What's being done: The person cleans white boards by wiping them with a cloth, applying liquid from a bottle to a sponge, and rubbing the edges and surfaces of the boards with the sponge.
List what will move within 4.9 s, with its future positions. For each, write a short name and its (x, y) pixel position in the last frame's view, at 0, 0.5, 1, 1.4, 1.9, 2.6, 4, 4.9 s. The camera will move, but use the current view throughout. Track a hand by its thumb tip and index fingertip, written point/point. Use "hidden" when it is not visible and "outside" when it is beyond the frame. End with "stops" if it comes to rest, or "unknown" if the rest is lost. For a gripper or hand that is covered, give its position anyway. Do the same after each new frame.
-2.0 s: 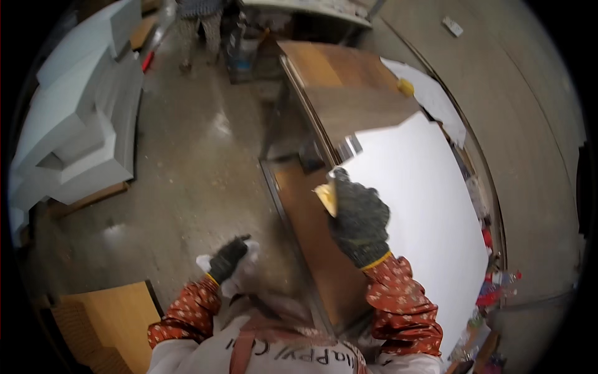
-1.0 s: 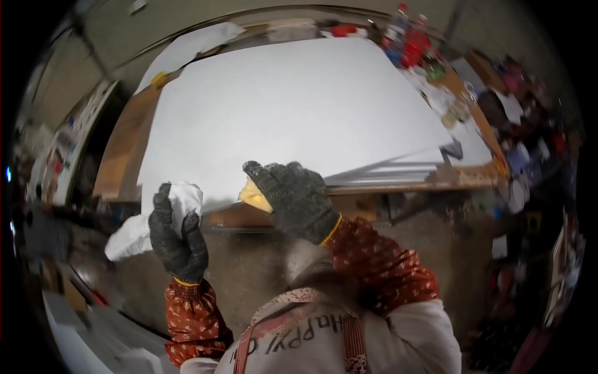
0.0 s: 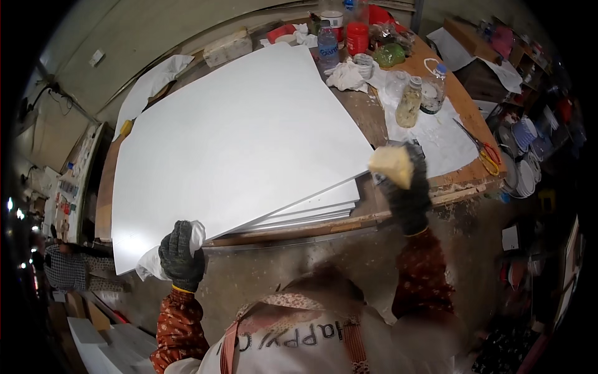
white wiping cloth: (166, 254) (162, 253) (161, 256) (162, 250) (357, 227) (248, 190) (238, 204) (275, 208)
yellow sponge: (391, 165) (398, 167) (404, 168) (419, 180) (449, 151) (354, 106) stops
small clear bottle of yellowish liquid: (409, 103) (409, 103) (409, 103) (409, 103) (409, 103) (409, 103) (382, 166) (393, 141)
gray sanding block: (406, 149) (406, 149) (406, 149) (406, 149) (406, 149) (406, 148) hidden (396, 166)
left hand: (192, 248)/(185, 225) (190, 245)/(183, 225) (189, 244)/(185, 224) (188, 241)/(185, 218) (432, 235)/(441, 216) (288, 149)/(268, 126) (299, 164)/(284, 137) (354, 190)/(354, 160)
right hand: (385, 172)/(411, 143) (389, 173)/(412, 149) (394, 181)/(417, 148) (414, 187)/(433, 162) (447, 159)/(456, 136) (398, 137)/(408, 104) (390, 168)/(371, 150) (389, 160)/(378, 124)

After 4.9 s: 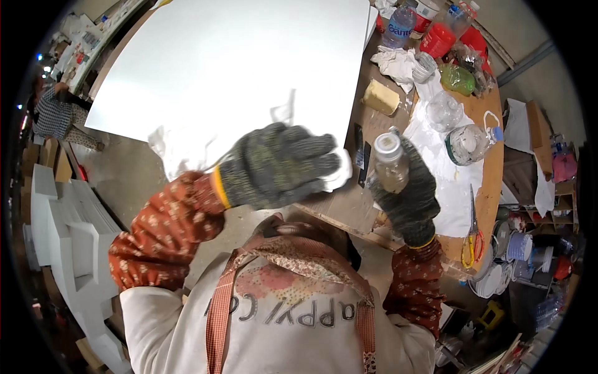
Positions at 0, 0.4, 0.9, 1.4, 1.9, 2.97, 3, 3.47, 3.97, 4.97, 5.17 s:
white wiping cloth: (224, 150) (232, 144) (229, 145) (274, 121) (306, 98) (183, 100) (170, 108) (160, 124) (157, 129) (139, 155) (144, 210)
large white board: (238, 79) (238, 79) (238, 79) (238, 79) (238, 79) (238, 79) (238, 79) (236, 65) (232, 62) (241, 101) (239, 98)
small clear bottle of yellowish liquid: (392, 164) (436, 161) (460, 153) (453, 153) stops
left hand: (316, 180)/(336, 152) (309, 184)/(331, 158) (289, 171)/(305, 147) (315, 148)/(337, 136) (336, 145)/(358, 131) (248, 102)/(249, 80) (229, 105)/(227, 83) (186, 119)/(179, 101) (198, 134)/(194, 112) (138, 170)/(140, 153) (153, 229)/(151, 209)
right hand: (374, 177)/(391, 134) (408, 171)/(447, 146) (439, 151)/(470, 149) (428, 148)/(463, 147) (440, 169)/(463, 160) (340, 123)/(354, 94) (338, 121)/(351, 91) (359, 142)/(346, 119) (350, 127)/(362, 104) (238, 217)/(236, 199) (373, 153)/(382, 134)

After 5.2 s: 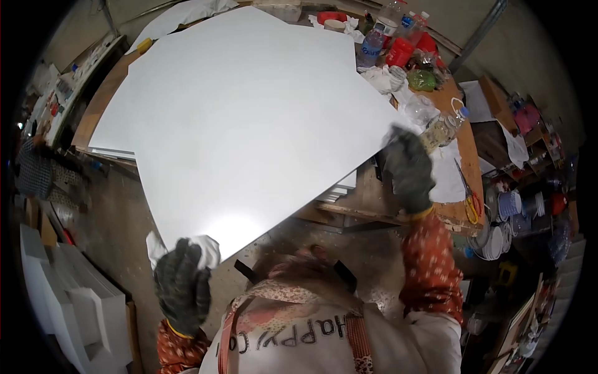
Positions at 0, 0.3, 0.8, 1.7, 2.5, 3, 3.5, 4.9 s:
white wiping cloth: (184, 250) (182, 240) (244, 232) (183, 258) (179, 255) (152, 270) (229, 165) (258, 163)
large white board: (257, 126) (260, 118) (246, 118) (236, 127) (241, 124) (253, 115) (244, 114) (242, 114)
gray sanding block: (405, 171) (405, 171) (394, 169) (167, 209) (361, 145) (396, 141) (366, 133) (416, 165)
left hand: (198, 269)/(195, 246) (193, 251)/(183, 231) (292, 200)/(291, 177) (149, 242)/(149, 233) (148, 247)/(136, 234) (111, 255)/(124, 235) (262, 146)/(248, 133) (281, 153)/(275, 133)
right hand: (388, 151)/(391, 134) (395, 124)/(394, 115) (391, 184)/(396, 152) (186, 231)/(163, 207) (343, 168)/(349, 141) (375, 154)/(383, 125) (358, 155)/(358, 130) (402, 180)/(409, 155)

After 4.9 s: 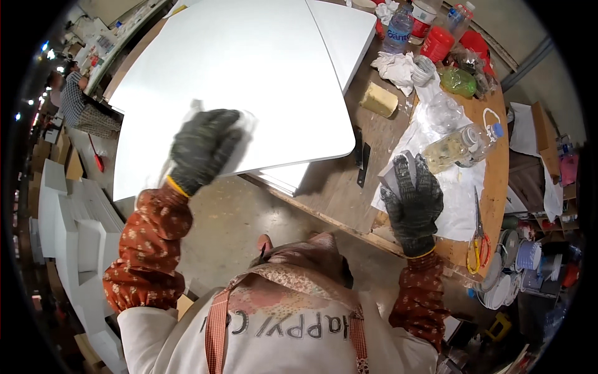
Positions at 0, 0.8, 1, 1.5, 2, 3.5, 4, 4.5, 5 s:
white wiping cloth: (210, 140) (257, 129) (260, 128) (257, 130) (285, 144) (254, 196) (174, 116) (418, 154) (380, 211)
gray sanding block: (399, 174) (366, 126) (369, 139) (341, 119) (360, 153) (376, 182) (389, 178) stops
left hand: (235, 133)/(233, 113) (284, 125)/(286, 104) (288, 125)/(290, 106) (285, 124)/(288, 104) (305, 126)/(297, 111) (272, 177)/(285, 152) outside (372, 175)/(431, 144) (333, 152)/(361, 132)
right hand: (383, 188)/(396, 160) (344, 150)/(349, 119) (347, 153)/(370, 123) (318, 143)/(338, 108) (331, 168)/(348, 135) (365, 191)/(384, 168) (395, 175)/(415, 154) (377, 165)/(397, 132) (405, 258)/(452, 255)

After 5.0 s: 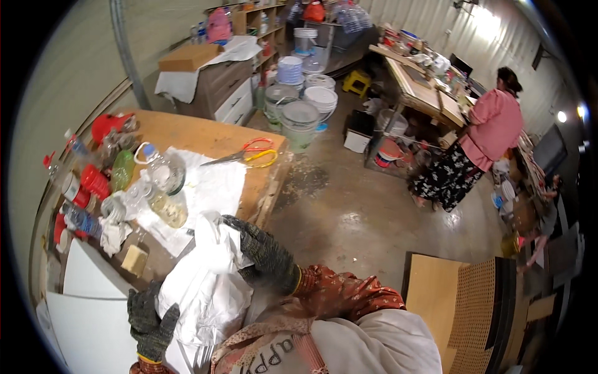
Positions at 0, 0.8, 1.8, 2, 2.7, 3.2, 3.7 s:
white wiping cloth: (207, 280) (267, 234) (262, 228) (255, 228) (252, 251) (256, 245) (208, 194)
left hand: (175, 311)/(156, 287) (162, 292)/(160, 293) (158, 290)/(157, 289) (155, 290)/(155, 284) (157, 298)/(154, 284) (156, 298)/(155, 280) (146, 290)/(140, 273)
right hand: (240, 259)/(224, 224) (278, 248)/(279, 213) (269, 248)/(273, 211) (265, 246)/(269, 213) (260, 269)/(256, 245) (267, 232)/(266, 221) (217, 173)/(232, 149)

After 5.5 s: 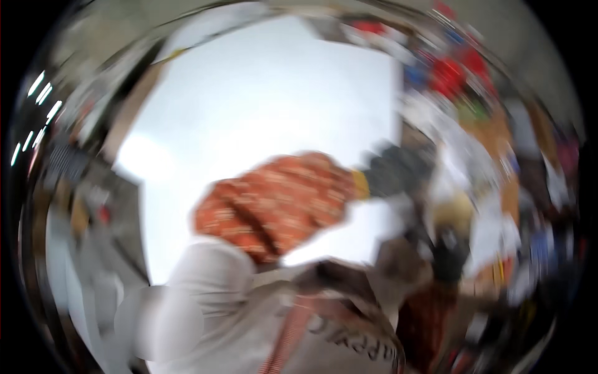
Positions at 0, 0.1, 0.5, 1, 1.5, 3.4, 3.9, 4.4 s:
yellow sponge: (451, 215) (448, 225) (445, 231) (434, 230) (424, 234) (427, 245) (441, 249) (409, 240)
left hand: (410, 167)/(414, 159) (415, 171)/(411, 162) (423, 195)/(422, 186) (421, 211)/(438, 192) (410, 186)/(417, 177) (409, 187)/(421, 178) (419, 220)/(428, 199) (404, 176)/(421, 169)
right hand: (429, 237)/(437, 224) (441, 243)/(446, 232) (430, 235)/(456, 218) (443, 233)/(445, 199) (414, 233)/(431, 211) (422, 241)/(421, 224) (421, 255)/(453, 234) (393, 223)/(406, 202)

